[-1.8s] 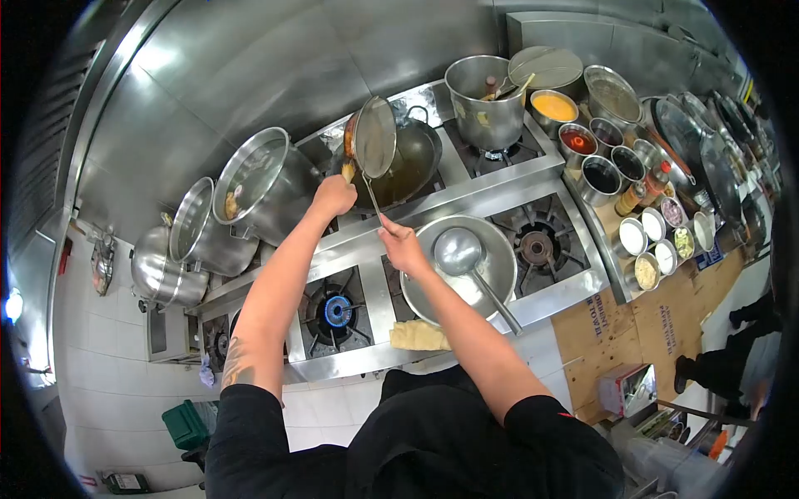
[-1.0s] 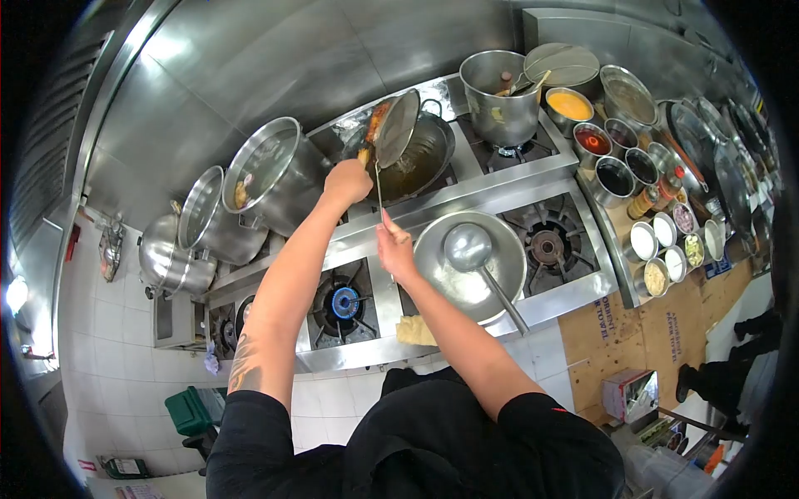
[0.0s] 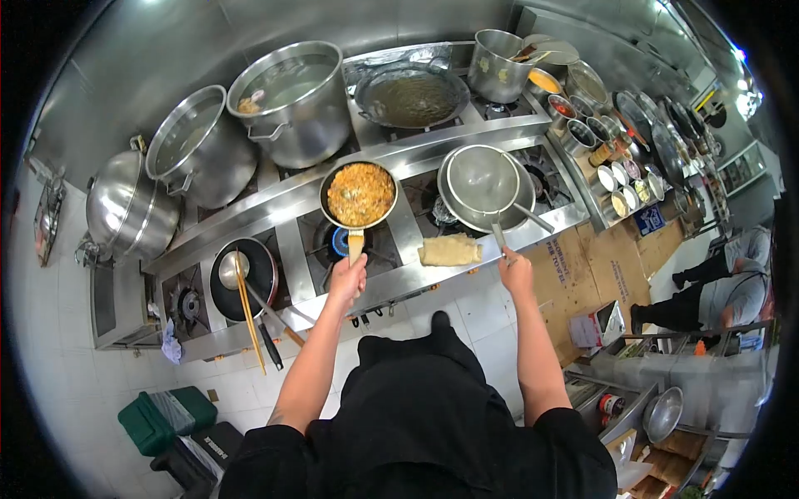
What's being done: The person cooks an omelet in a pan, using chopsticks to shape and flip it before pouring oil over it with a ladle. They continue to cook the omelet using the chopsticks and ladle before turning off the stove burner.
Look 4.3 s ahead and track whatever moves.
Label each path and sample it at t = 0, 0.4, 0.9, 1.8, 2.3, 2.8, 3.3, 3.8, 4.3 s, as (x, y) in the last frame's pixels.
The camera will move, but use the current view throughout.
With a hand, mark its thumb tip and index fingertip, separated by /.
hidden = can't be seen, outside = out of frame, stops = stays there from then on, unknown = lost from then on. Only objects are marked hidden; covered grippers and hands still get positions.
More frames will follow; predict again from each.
small frying pan with wooden handle: (360, 196) (345, 241) (350, 239) (475, 178) (520, 140) (404, 235) (397, 232) (467, 77) (400, 265)
omelet: (361, 195) (345, 241) (350, 238) (475, 175) (518, 137) (403, 235) (396, 233) (472, 53) (400, 265)
left hand: (365, 254)/(360, 269) (364, 288)/(365, 299) (350, 371)/(352, 373) (334, 378)/(338, 380) (326, 387)/(331, 390) (326, 396)/(329, 401) (335, 413)/(337, 414) (326, 376)/(330, 376) (324, 417)/(326, 418)
right hand: (501, 260)/(504, 247) (464, 257)/(461, 245) (366, 277)/(369, 288) (466, 240)/(463, 255) (501, 206)/(503, 211) (414, 304)/(418, 304) (403, 297)/(407, 302) (458, 159)/(459, 160) (416, 330)/(418, 332)

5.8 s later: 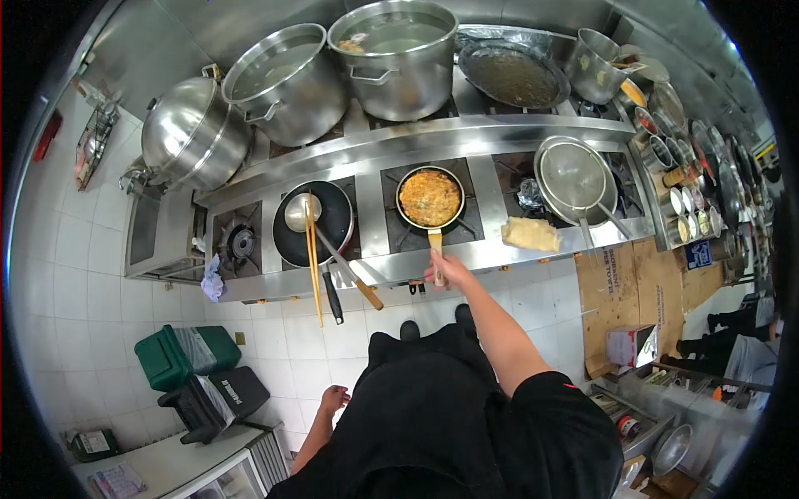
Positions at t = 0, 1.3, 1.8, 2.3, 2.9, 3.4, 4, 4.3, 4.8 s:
small frying pan with wooden handle: (431, 198) (460, 196) (464, 195) (461, 195) (461, 195) (460, 196) stops
omelet: (429, 198) (460, 196) stops
left hand: (341, 389)/(346, 388) (432, 273)/(425, 275) (433, 271)/(433, 276) (430, 272)/(430, 275) stops
right hand: (433, 251)/(432, 265) (461, 272)/(448, 277) (459, 273)/(449, 277) (458, 273)/(449, 277) (460, 273)/(449, 278) (462, 277)/(445, 280) (408, 282)/(400, 278) stops

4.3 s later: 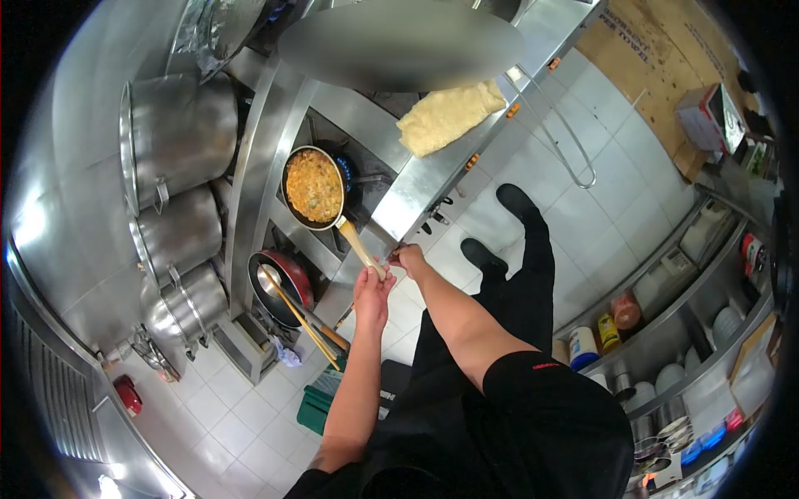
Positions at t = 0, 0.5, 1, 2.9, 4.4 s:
ladle with wooden grip: (297, 307) (297, 307) (297, 307) (297, 307) (165, 86)
right hand: (397, 248)/(388, 248) (398, 247)/(390, 248) (397, 246)/(388, 249) (438, 233)/(452, 232) (251, 160)/(240, 124)

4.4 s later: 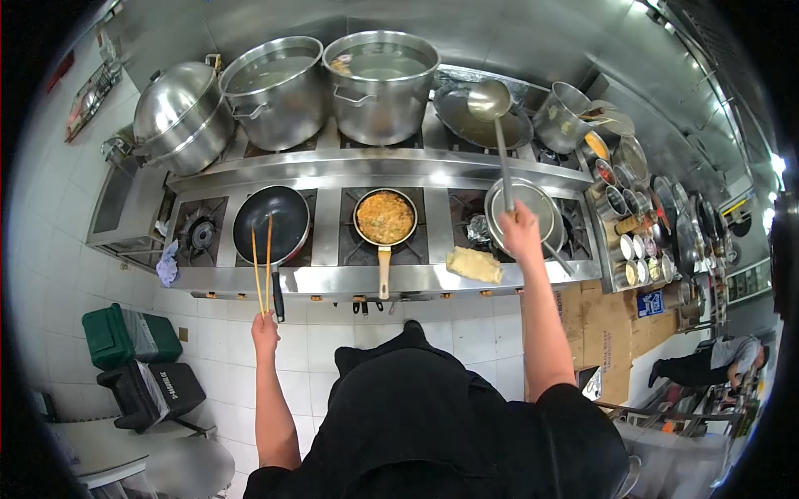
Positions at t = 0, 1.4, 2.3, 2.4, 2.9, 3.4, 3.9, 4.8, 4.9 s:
ladle with wooden grip: (502, 150) (517, 153) (418, 234) (413, 235) (414, 221) (446, 203) (508, 145) (507, 151) (507, 152)
left hand: (267, 312)/(273, 311) (265, 310)/(266, 310) (265, 309)/(267, 308) (266, 310)/(268, 308) (266, 310)/(267, 306) (264, 307)/(266, 305) (264, 306)/(265, 303) (257, 305)/(254, 303) (255, 305)/(252, 303)
right hand: (500, 216)/(501, 202) (527, 194)/(526, 194) (464, 299)/(460, 276) (458, 299)/(454, 277) (448, 279)/(447, 256) (475, 290)/(479, 264) (515, 193)/(523, 175) (519, 188)/(518, 187) (525, 190)/(523, 190)

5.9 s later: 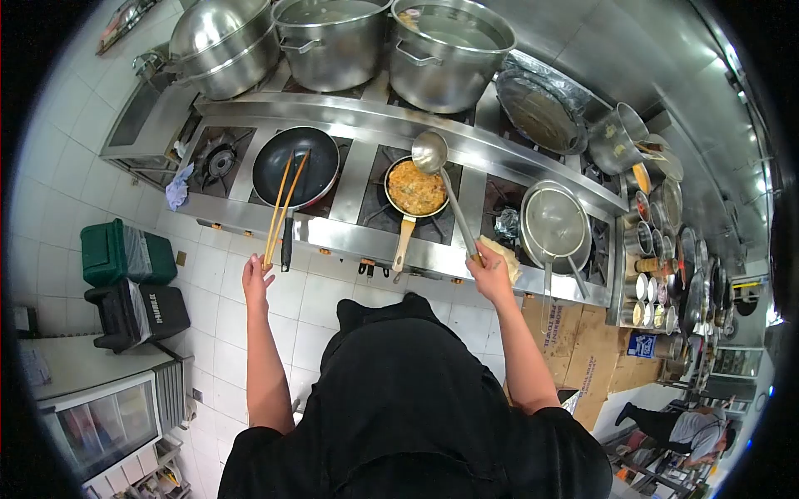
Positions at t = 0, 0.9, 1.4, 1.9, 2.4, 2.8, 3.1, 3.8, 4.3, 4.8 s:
ladle with wooden grip: (453, 202) (462, 222) (501, 205) (488, 226) (478, 222) (477, 217) (477, 217) (476, 214) (477, 215) (525, 214)
left hand: (254, 257)/(257, 255) (328, 319)/(329, 328) (361, 286)/(362, 291) (410, 245)/(406, 256) (403, 241)/(398, 251) (401, 242)/(395, 248) (401, 239)/(394, 246) (368, 279)/(371, 287) (343, 314)/(338, 319) (393, 253)/(391, 253)
right hand: (467, 259)/(473, 238) (490, 297)/(493, 274) (493, 295)/(494, 280) (500, 301)/(498, 285) (489, 296)/(489, 278) (482, 296)/(484, 279) (483, 295)/(485, 277) (484, 290)/(484, 272) (482, 286)/(482, 271) (519, 290)/(512, 279)

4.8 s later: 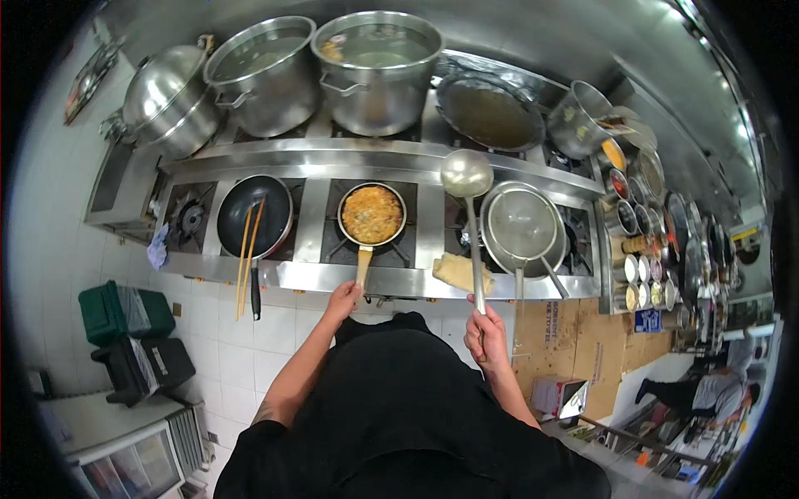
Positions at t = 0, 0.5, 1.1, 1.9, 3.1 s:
ladle with wooden grip: (473, 230) (517, 250) (502, 254) (494, 260) (494, 260)
left hand: (357, 286)/(357, 285) (359, 290)/(361, 292) (325, 323)/(328, 324) (278, 361)/(278, 366) (278, 366)/(280, 371)
right hand: (477, 310)/(469, 299) (497, 298)/(493, 294) (484, 294)/(495, 289) (366, 283)/(366, 281) (373, 284)/(370, 287)

